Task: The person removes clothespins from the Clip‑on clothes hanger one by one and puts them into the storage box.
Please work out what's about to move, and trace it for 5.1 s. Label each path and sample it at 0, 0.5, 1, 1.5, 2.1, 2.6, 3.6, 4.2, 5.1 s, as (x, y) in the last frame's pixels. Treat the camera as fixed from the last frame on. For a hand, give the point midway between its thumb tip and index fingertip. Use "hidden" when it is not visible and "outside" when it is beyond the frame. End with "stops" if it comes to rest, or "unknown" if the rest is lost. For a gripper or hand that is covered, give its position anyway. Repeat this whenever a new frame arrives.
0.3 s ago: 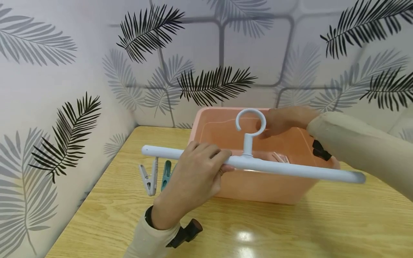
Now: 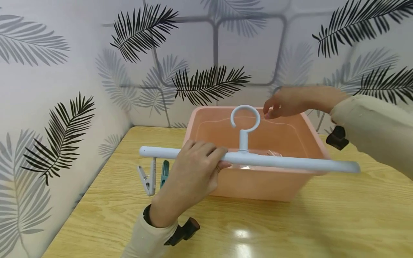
pale blue clothes hanger: (244, 158) (246, 155) (248, 154) (256, 155) (254, 156) (261, 149) (265, 149) (262, 155) (271, 153)
light mint clothespin: hidden hidden hidden hidden hidden (218, 172) (224, 177) (213, 171) (221, 175)
dark teal clothespin: (165, 174) (167, 172) (170, 172) (177, 173) (177, 175) (182, 174) (193, 170) (190, 163) (200, 166)
light gray clothespin: (148, 181) (151, 180) (155, 180) (162, 180) (162, 183) (160, 164) (176, 174) (172, 175) (179, 172)
left hand: (228, 158) (229, 155) (231, 154) (239, 154) (237, 155) (217, 160) (229, 168) (222, 171) (224, 175)
right hand: (262, 118) (276, 109) (277, 136) (270, 153) (270, 159) (277, 152) (281, 152) (276, 159) (284, 157)

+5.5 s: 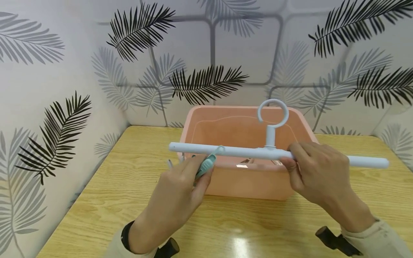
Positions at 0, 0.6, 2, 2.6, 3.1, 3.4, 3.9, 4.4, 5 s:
pale blue clothes hanger: (271, 153) (273, 157) (281, 170) (283, 174) (281, 174) (283, 173) (281, 169) (279, 166) (281, 160)
light mint clothespin: (206, 165) (194, 136) (213, 82) (230, 94) (226, 137) (220, 157) stops
dark teal clothespin: (198, 170) (200, 177) (207, 194) (209, 199) (208, 199) (210, 197) (208, 194) (206, 190) (208, 190)
light gray clothespin: (172, 163) (184, 184) (187, 197) (189, 202) (188, 202) (190, 200) (188, 196) (187, 193) (187, 182)
left hand: (212, 162) (200, 139) (213, 92) (229, 104) (228, 127) (231, 124) (227, 112) (218, 121) (219, 156)
right hand: (283, 157) (285, 160) (293, 170) (295, 173) (294, 174) (295, 172) (293, 169) (291, 166) (292, 161)

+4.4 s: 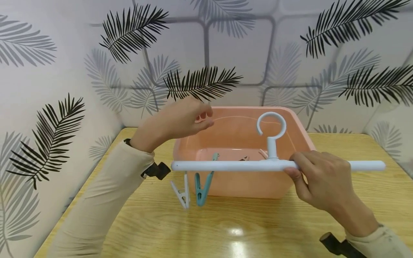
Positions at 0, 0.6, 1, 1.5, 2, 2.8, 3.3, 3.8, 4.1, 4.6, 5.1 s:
pale blue clothes hanger: (273, 165) (275, 159) (275, 157) (274, 156) (273, 154) (262, 156) (268, 154) (273, 154) (274, 156) (276, 157) (280, 158)
dark teal clothespin: (202, 191) (204, 190) (212, 168) (214, 174) (199, 167) (194, 172) (200, 176) (203, 181) (198, 174) (187, 158) (184, 133)
light gray clothespin: (183, 194) (183, 183) (184, 177) (184, 168) (170, 158) (165, 168) (167, 169) (173, 169) (170, 165) (176, 172) (182, 178)
left hand: (213, 122) (214, 157) (210, 170) (219, 174) (205, 156) (194, 168) (203, 175) (206, 180) (201, 176) (192, 160) (189, 139)
right hand: (285, 165) (286, 160) (286, 159) (286, 159) (286, 157) (275, 160) (280, 157) (285, 157) (285, 158) (288, 159) (290, 160)

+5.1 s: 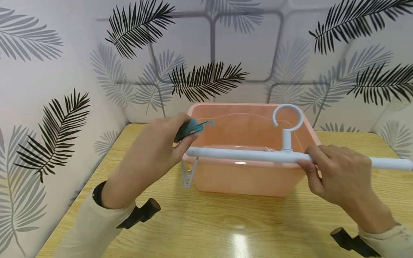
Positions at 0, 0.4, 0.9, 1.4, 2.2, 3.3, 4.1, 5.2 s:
pale blue clothes hanger: (288, 156) (291, 158) (295, 161) (299, 162) (302, 163) (298, 161) (297, 159) (294, 163)
dark teal clothespin: (190, 129) (194, 110) (207, 96) (216, 99) (226, 107) (231, 148) stops
light gray clothespin: (188, 175) (190, 176) (195, 180) (197, 182) (200, 184) (196, 183) (195, 181) (192, 186)
left hand: (195, 136) (197, 119) (209, 105) (218, 106) (225, 113) (214, 118) (190, 157) (202, 177)
right hand: (299, 157) (303, 159) (308, 161) (312, 163) (316, 164) (313, 162) (312, 161) (308, 164)

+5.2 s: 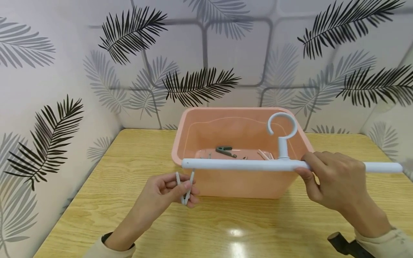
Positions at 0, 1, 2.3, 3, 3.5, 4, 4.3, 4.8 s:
light gray clothespin: (185, 190) (175, 181) (171, 129) (177, 122) (183, 115) (201, 101) (213, 96) (224, 99)
left hand: (195, 180) (185, 180) (178, 137) (180, 132) (185, 124) (198, 111) (209, 106) (222, 108)
right hand: (297, 165) (295, 162) (294, 166) (291, 167) (291, 168) (291, 169) (292, 170) (299, 173)

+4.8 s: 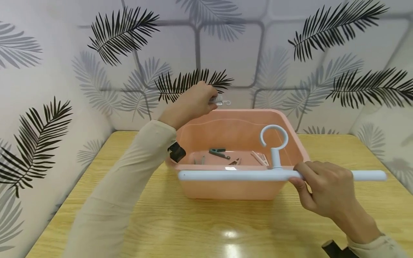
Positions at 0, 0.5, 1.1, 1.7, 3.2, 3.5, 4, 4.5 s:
pale blue clothes hanger: (277, 174) (279, 175) (281, 175) (274, 176) (271, 189) (266, 201) (259, 220) (254, 237)
light gray clothespin: (217, 100) (219, 117) hidden hidden hidden hidden hidden hidden
left hand: (215, 109) (217, 123) (218, 115) (199, 99) unknown
right hand: (291, 174) (293, 176) (294, 176) (287, 176) (285, 189) (280, 199) (273, 217) (262, 227)

